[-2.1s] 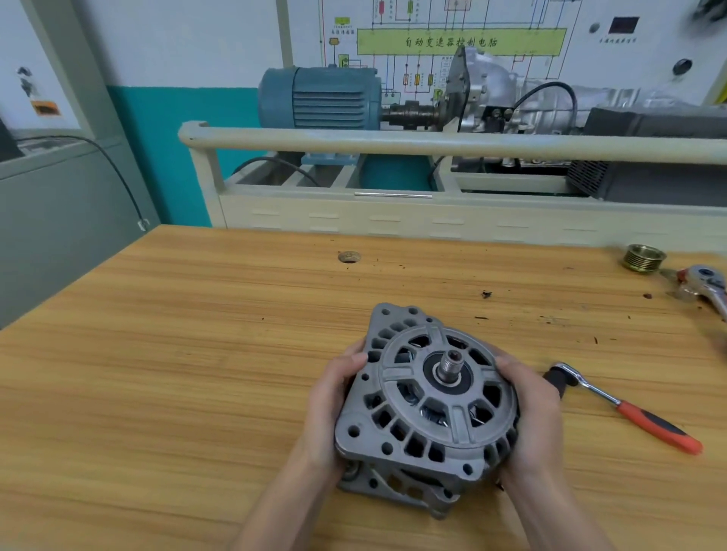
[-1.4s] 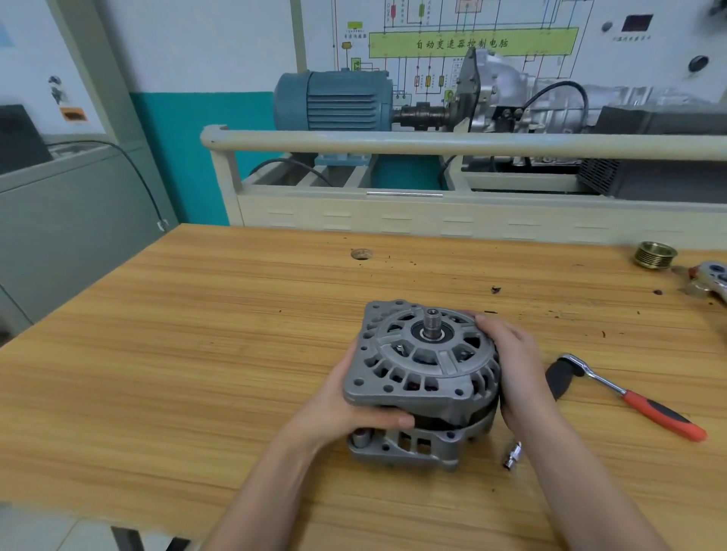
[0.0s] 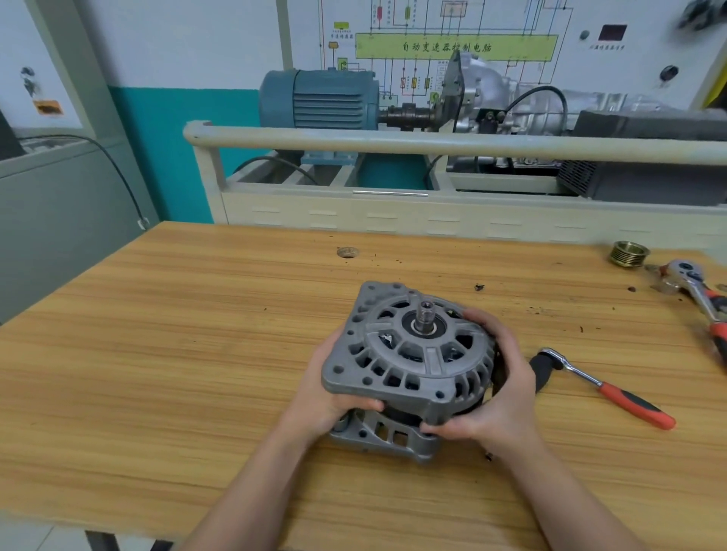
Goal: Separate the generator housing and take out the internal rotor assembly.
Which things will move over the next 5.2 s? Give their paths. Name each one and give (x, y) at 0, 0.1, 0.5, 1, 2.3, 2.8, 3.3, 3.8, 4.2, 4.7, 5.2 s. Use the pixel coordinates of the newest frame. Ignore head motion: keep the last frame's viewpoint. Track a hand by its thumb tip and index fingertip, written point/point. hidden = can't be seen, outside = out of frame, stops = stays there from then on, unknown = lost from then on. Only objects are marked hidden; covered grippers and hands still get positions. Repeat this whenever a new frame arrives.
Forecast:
silver front housing cover: (413, 350) (416, 348) (409, 353) (408, 355) (412, 303) (428, 267) (404, 250) (382, 291) (375, 303) (355, 313) (355, 313)
copper-wound stator ring: (403, 416) (406, 421) (396, 418) (407, 432) (414, 378) (405, 378) stops
rear housing with claw-pole rotor: (395, 434) (394, 435) (390, 436) (387, 444) (404, 420) (404, 420) (404, 420) (404, 420) (404, 420) (404, 420) (399, 416)
left hand: (400, 389)/(383, 336) (400, 393)/(386, 336) (396, 397)/(380, 338) (399, 434)/(380, 349) (421, 412)/(383, 322) (392, 434)/(371, 321) (376, 258)/(372, 254) (350, 286)/(347, 296) (342, 297)/(341, 308) (423, 372)/(418, 312) (405, 371)/(411, 317)
right hand: (421, 412)/(457, 306) (421, 417)/(460, 303) (415, 423)/(448, 312) (414, 428)/(448, 311) (420, 365)/(454, 280) (462, 271)/(460, 268) (443, 207)/(423, 264) (408, 302)/(421, 300) (411, 310)/(419, 319) (408, 287)/(401, 291) (438, 305)/(413, 310)

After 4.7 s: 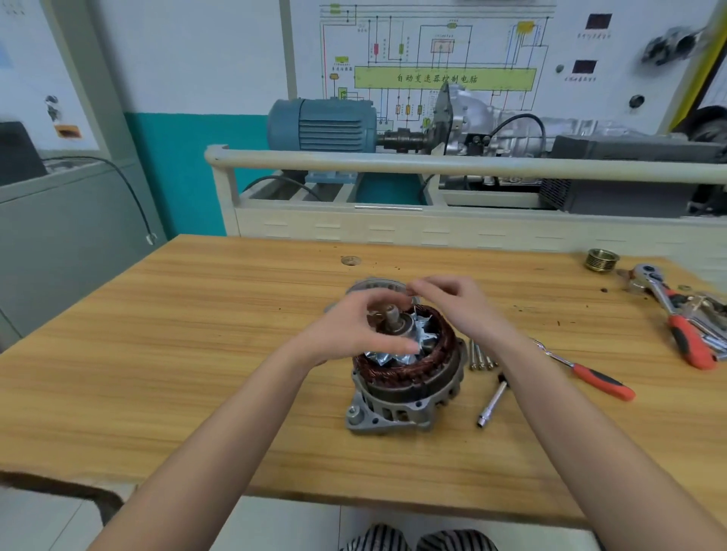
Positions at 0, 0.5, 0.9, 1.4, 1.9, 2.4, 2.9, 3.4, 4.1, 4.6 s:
copper-wound stator ring: (406, 358) (402, 361) (403, 360) (404, 360) (403, 360) (406, 356) (400, 347) (397, 335) (305, 275) (286, 301)
left hand: (420, 344)/(415, 300) (406, 348)/(410, 305) (406, 345)/(409, 299) (397, 344)/(407, 296) (402, 386)/(373, 314) (407, 395)/(378, 312) (402, 380)/(374, 313) (399, 365)/(367, 295) (307, 292)/(278, 246) (294, 312)/(263, 275)
right hand: (407, 280)/(401, 285) (432, 295)/(412, 300) (435, 297)/(412, 301) (425, 298)/(412, 298) (407, 350)/(407, 307) (419, 390)/(417, 304) (412, 375)/(416, 298) (408, 356)/(416, 281) (315, 286)/(324, 235) (303, 304)/(303, 271)

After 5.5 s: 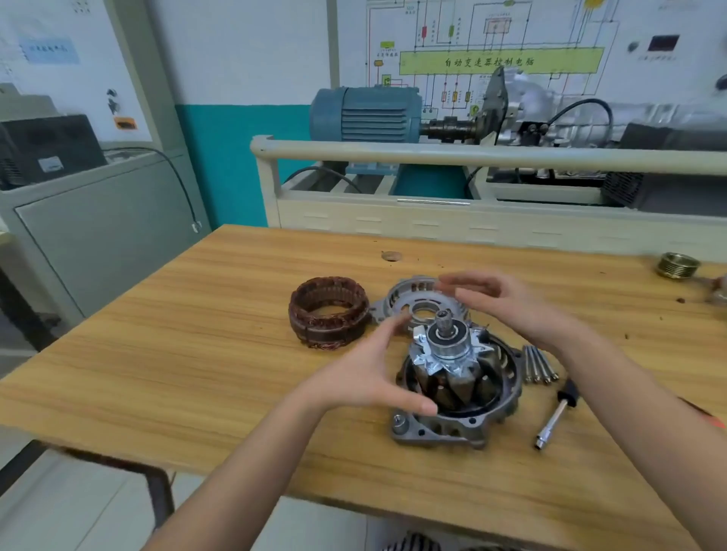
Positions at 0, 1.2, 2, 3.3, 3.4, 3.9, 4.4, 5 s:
rear housing with claw-pole rotor: (454, 381) (457, 375) (471, 377) (461, 363) (459, 365) (458, 368) (455, 365) (459, 362)
left hand: (436, 407)/(415, 311) (456, 444)/(437, 315) (459, 443)/(433, 308) (429, 390)/(413, 348) (430, 391)/(417, 351) (428, 385)/(431, 354) (426, 375)/(431, 343) (430, 364)/(425, 323)
right hand: (447, 299)/(432, 282) (471, 434)/(477, 331) (469, 404)/(473, 309) (439, 374)/(472, 290) (435, 376)/(467, 295) (433, 371)/(470, 299) (424, 368)/(463, 300) (442, 379)/(487, 297)

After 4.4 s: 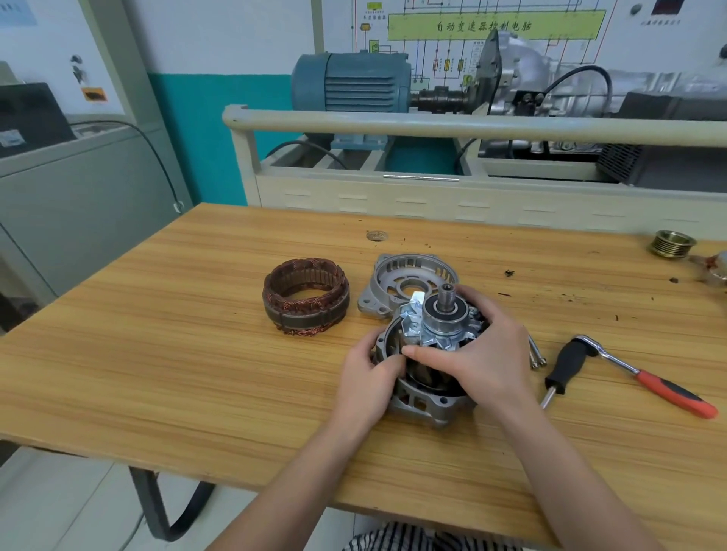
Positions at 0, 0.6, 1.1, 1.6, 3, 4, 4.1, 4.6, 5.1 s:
rear housing with claw-pole rotor: (434, 352) (438, 348) (443, 357) (441, 357) (450, 349) (448, 349) (450, 354) (454, 357) (440, 343)
left hand: (404, 363)/(410, 329) (408, 351)/(405, 307) (407, 359)/(405, 312) (405, 357)/(408, 311) (394, 316)/(401, 314) (398, 309)/(399, 323) (398, 310)/(399, 336) (400, 309)/(404, 332) (392, 310)/(400, 337)
right hand: (399, 356)/(444, 282) (418, 368)/(470, 279) (418, 380)/(467, 307) (420, 379)/(469, 311) (490, 304)/(473, 299) (482, 326)/(466, 312) (484, 326)/(470, 308) (487, 332)/(473, 309) (482, 327)/(468, 306)

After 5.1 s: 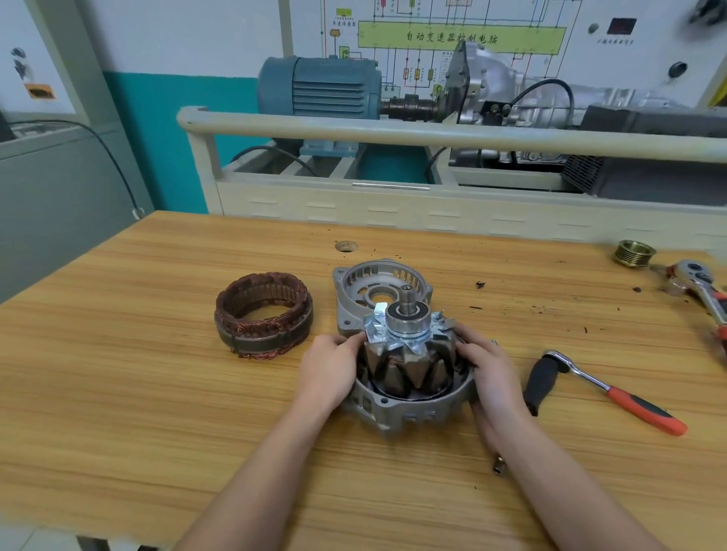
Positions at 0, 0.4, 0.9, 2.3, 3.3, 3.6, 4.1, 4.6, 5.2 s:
rear housing with claw-pole rotor: (409, 364) (419, 361) (429, 364) (433, 369) (420, 384) (406, 388) (419, 382) (428, 378) (438, 385)
left hand: (358, 329)/(366, 359) (347, 330)/(361, 352) (424, 413)/(397, 339) (421, 421)/(391, 345) (426, 409)/(381, 308) (425, 381)/(372, 307) (406, 384)/(369, 319) (431, 401)/(389, 335) (438, 411)/(398, 334)
right hand: (452, 345)/(437, 324) (461, 349)/(447, 327) (475, 343)/(466, 332) (424, 432)/(455, 419) (434, 386)/(449, 361) (432, 368)/(445, 350) (451, 362)/(459, 360) (436, 405)/(455, 347) (435, 435)/(482, 338)

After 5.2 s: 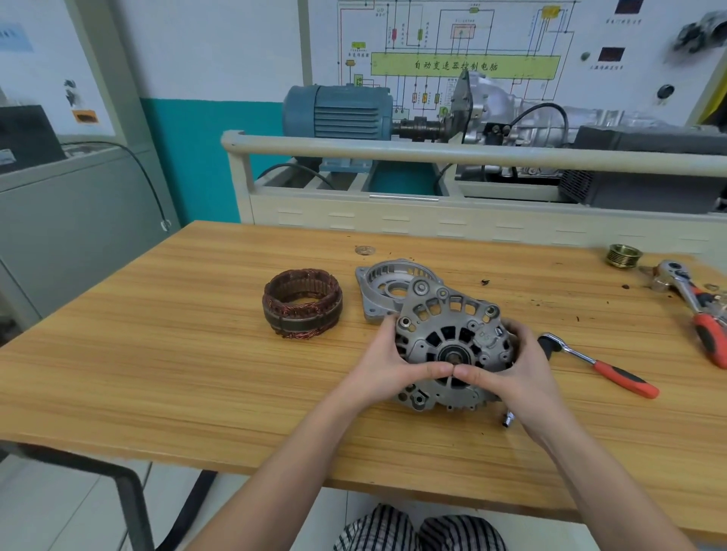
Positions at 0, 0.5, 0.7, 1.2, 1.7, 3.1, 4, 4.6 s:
rear housing with claw-pole rotor: (451, 350) (452, 350) (453, 351) (454, 352) (456, 355) (443, 331) (443, 349) (433, 352)
left hand: (452, 369)/(417, 314) (447, 373)/(418, 313) (445, 375)/(420, 318) (447, 365)/(420, 319) (446, 373)/(413, 319) (422, 353)/(416, 305) (421, 335)/(407, 315) (409, 346)/(402, 319)
right hand: (450, 380)/(486, 315) (449, 382)/(489, 320) (450, 383)/(491, 320) (462, 364)/(489, 316) (465, 367)/(491, 321) (455, 386)/(477, 343) (450, 408)/(481, 356) (439, 360)/(450, 304)

